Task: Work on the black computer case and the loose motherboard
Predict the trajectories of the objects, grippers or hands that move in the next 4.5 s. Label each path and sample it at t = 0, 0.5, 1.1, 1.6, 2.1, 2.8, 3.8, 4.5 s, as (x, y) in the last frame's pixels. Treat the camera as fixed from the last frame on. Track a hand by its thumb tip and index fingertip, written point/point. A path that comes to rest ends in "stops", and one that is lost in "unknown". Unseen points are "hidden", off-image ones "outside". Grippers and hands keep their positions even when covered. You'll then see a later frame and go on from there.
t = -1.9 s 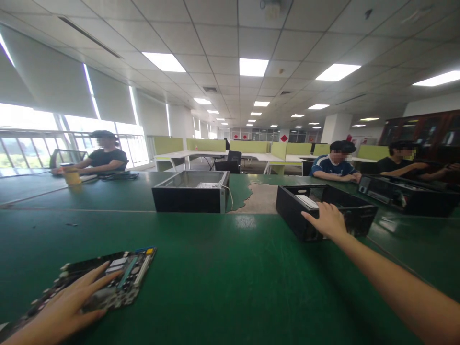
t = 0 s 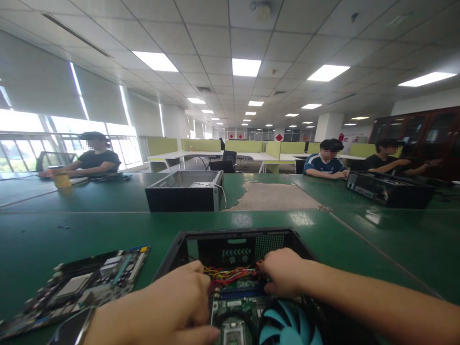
black computer case with teal fan: (248, 297) (243, 305) (243, 305) (243, 305) (243, 305) (243, 305) (243, 305) (251, 309)
left hand: (214, 341)/outside (240, 305)/(247, 296) (231, 299)/(239, 289) (230, 298)/(240, 284) (238, 296)/(241, 283) (240, 298)/(242, 284) (242, 296)/(243, 281) (255, 292)/(245, 278)
right hand: (267, 288)/(268, 280) (269, 297)/(258, 289) (266, 288)/(256, 276) (263, 294)/(254, 278) (264, 292)/(254, 277) (264, 297)/(256, 272) (251, 290)/(256, 274) unknown

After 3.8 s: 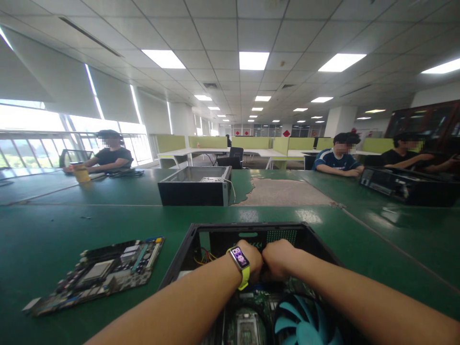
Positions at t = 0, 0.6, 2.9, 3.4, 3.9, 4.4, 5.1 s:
loose motherboard: (103, 271) (103, 271) hidden (176, 278) (255, 314) (256, 319) (257, 320)
black computer case with teal fan: (257, 295) (266, 299) (276, 195) stops
left hand: (256, 286)/(256, 272) (270, 283)/(258, 269) unknown

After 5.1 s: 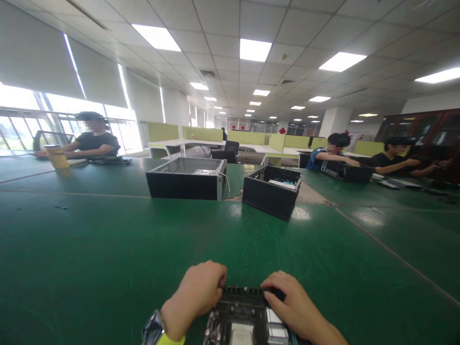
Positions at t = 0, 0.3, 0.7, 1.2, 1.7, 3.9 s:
black RAM stick: (243, 291) (242, 292) (242, 291) (243, 291) (243, 292) (96, 234)
right hand: (267, 294)/(262, 294) (267, 294)/(262, 296) (266, 295)/(262, 295) (267, 295)/(262, 296) (267, 295)/(262, 293) (274, 273)/(269, 281)

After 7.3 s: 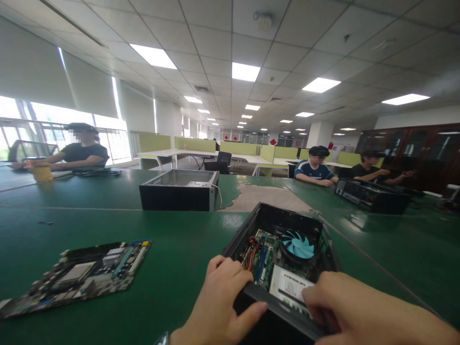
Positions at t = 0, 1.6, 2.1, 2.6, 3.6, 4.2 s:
black computer case with teal fan: (282, 270) (264, 321) stops
right hand: outside/(326, 335) (278, 314)/(273, 290) (269, 298)/(265, 280) (275, 307)/(268, 283) (277, 294)/(267, 280) (277, 296)/(266, 279)

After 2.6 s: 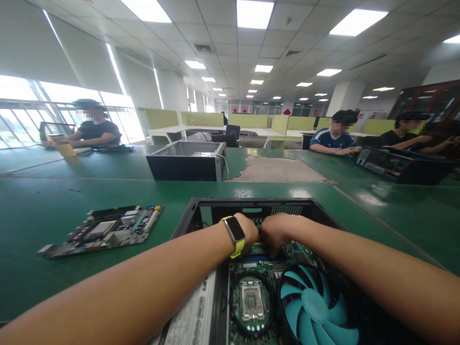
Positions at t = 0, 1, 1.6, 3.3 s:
left hand: (236, 259)/(247, 247) (241, 259)/(249, 249) (245, 256)/(251, 246) (212, 312)/(226, 289)
right hand: (276, 264)/(270, 243) (278, 253)/(269, 241) (278, 254)/(268, 240) unknown

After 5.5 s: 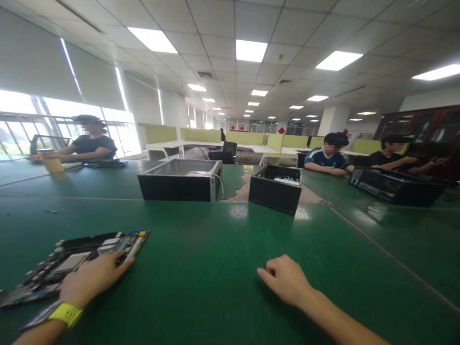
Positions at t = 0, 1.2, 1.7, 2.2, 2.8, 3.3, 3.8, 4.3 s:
loose motherboard: (80, 264) outside outside stops
black RAM stick: (90, 239) hidden (236, 316) (236, 314) (236, 315) (241, 311) (237, 310) (237, 315)
right hand: (262, 266)/(272, 282) (249, 318)/(247, 290) (256, 315)/(251, 311) (261, 312)/(256, 315) (261, 312)/(256, 313) (265, 303)/(261, 305) (260, 309)/(255, 311) (260, 312)/(258, 314)

